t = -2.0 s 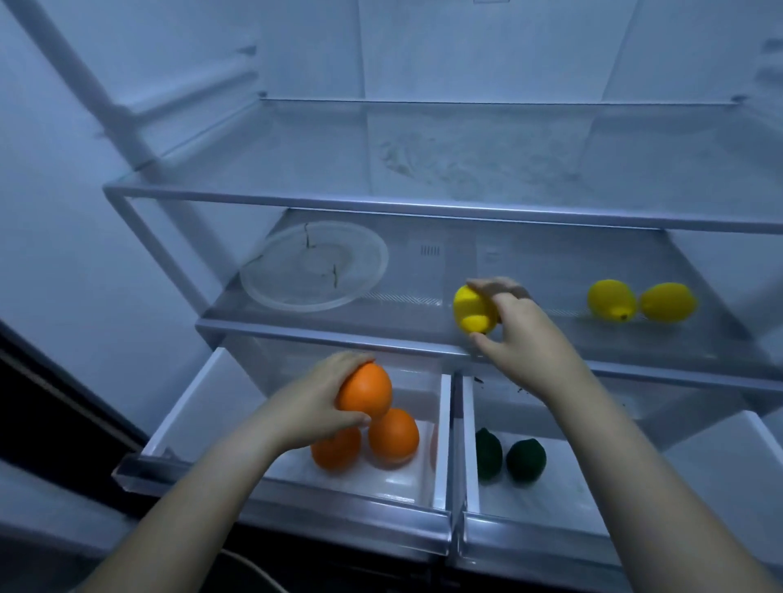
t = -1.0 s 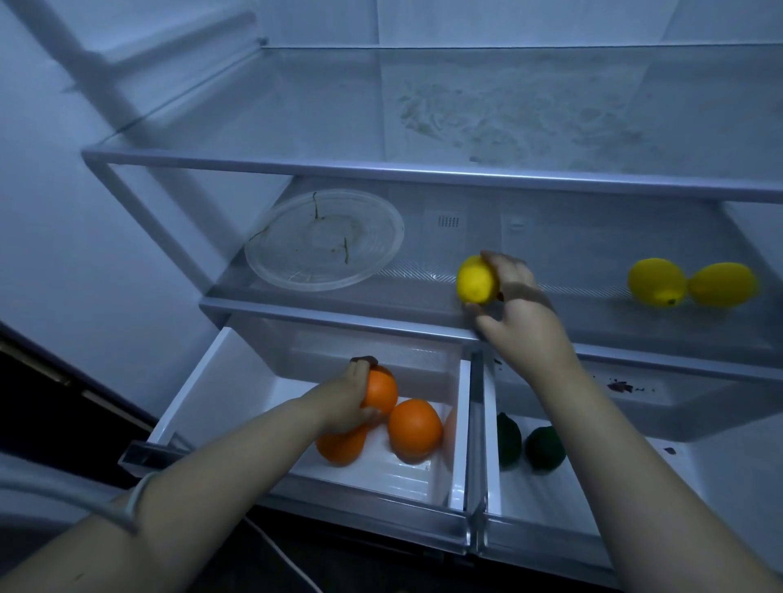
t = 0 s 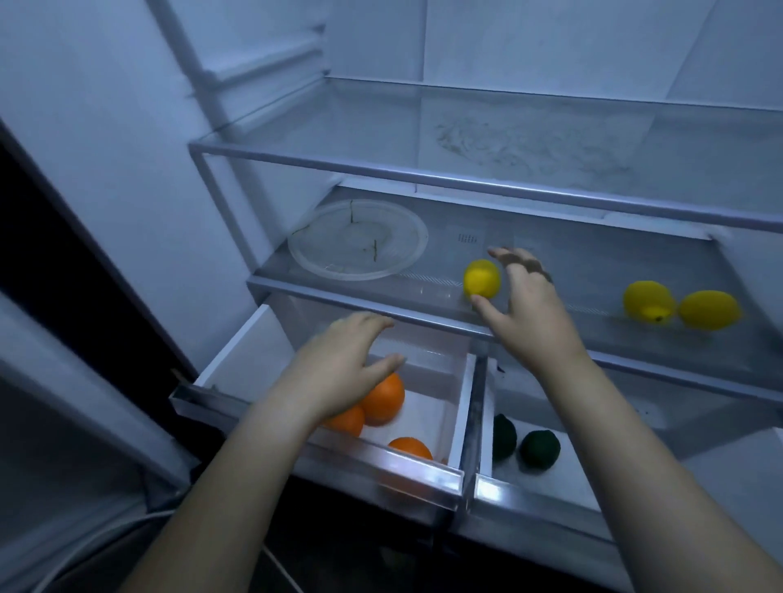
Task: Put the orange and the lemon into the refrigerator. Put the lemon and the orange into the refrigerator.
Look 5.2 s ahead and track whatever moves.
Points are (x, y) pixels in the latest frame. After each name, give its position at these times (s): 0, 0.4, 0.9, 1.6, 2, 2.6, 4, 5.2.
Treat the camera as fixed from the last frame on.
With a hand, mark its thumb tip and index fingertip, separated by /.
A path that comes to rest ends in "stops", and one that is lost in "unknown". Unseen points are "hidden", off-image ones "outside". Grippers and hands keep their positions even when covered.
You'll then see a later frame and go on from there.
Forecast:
left hand: (403, 350)/(397, 312) (334, 433)/(307, 374) outside unknown
right hand: (473, 294)/(489, 251) (385, 396)/(392, 329) outside unknown

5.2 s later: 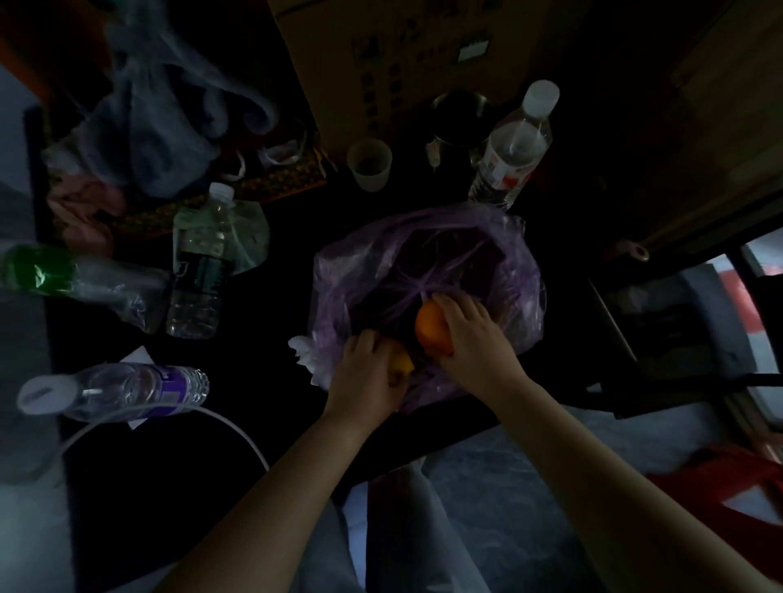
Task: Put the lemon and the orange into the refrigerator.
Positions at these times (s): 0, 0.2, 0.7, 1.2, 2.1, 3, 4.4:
orange: (437, 326) (437, 334) (450, 328) (443, 501) hidden hidden hidden
yellow lemon: (396, 362) (392, 359) (401, 346) (332, 483) hidden hidden hidden
left hand: (399, 374)/(401, 361) (389, 378)/(392, 341) (398, 367)/(401, 322) (338, 502)/(351, 438) unknown
right hand: (428, 349)/(435, 288) (427, 357)/(434, 293) (429, 351)/(458, 289) (400, 516)/(473, 463) unknown

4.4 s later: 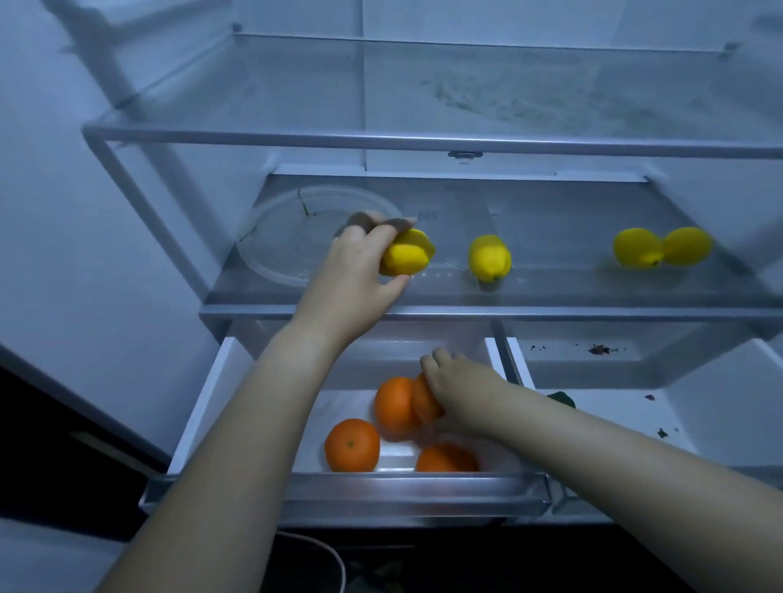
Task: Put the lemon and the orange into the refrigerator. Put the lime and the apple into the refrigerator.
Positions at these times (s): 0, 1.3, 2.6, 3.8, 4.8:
orange: (432, 399) (427, 420) (462, 434) hidden hidden
yellow lemon: (407, 252) (424, 261) (459, 277) hidden hidden
left hand: (406, 275)/(410, 221) (423, 280)/(420, 232) (439, 280)/(404, 221) unknown
right hand: (433, 427)/(428, 367) (422, 437)/(413, 387) (482, 380)/(484, 334) unknown

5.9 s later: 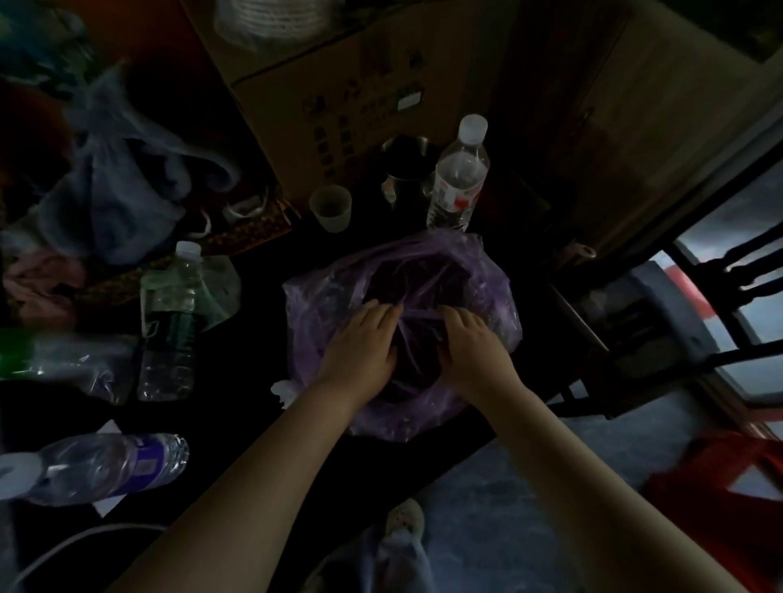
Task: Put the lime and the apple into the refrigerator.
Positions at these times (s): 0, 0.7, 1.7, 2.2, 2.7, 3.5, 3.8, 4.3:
green lime: hidden hidden (373, 307) (385, 318) (376, 324) (392, 385) outside hidden
red apple: hidden hidden (463, 333) (445, 337) (443, 341) (477, 421) outside hidden
left hand: (395, 340)/(398, 296) (359, 323)/(348, 282) (389, 339)/(366, 290) (385, 327)/(387, 294) (382, 336)/(374, 293) (406, 419)/(403, 341) outside unknown
right hand: (438, 343)/(439, 303) (493, 340)/(498, 308) (444, 352)/(464, 305) (427, 360)/(446, 308) (423, 361)/(441, 312) (431, 446)/(494, 370) outside unknown

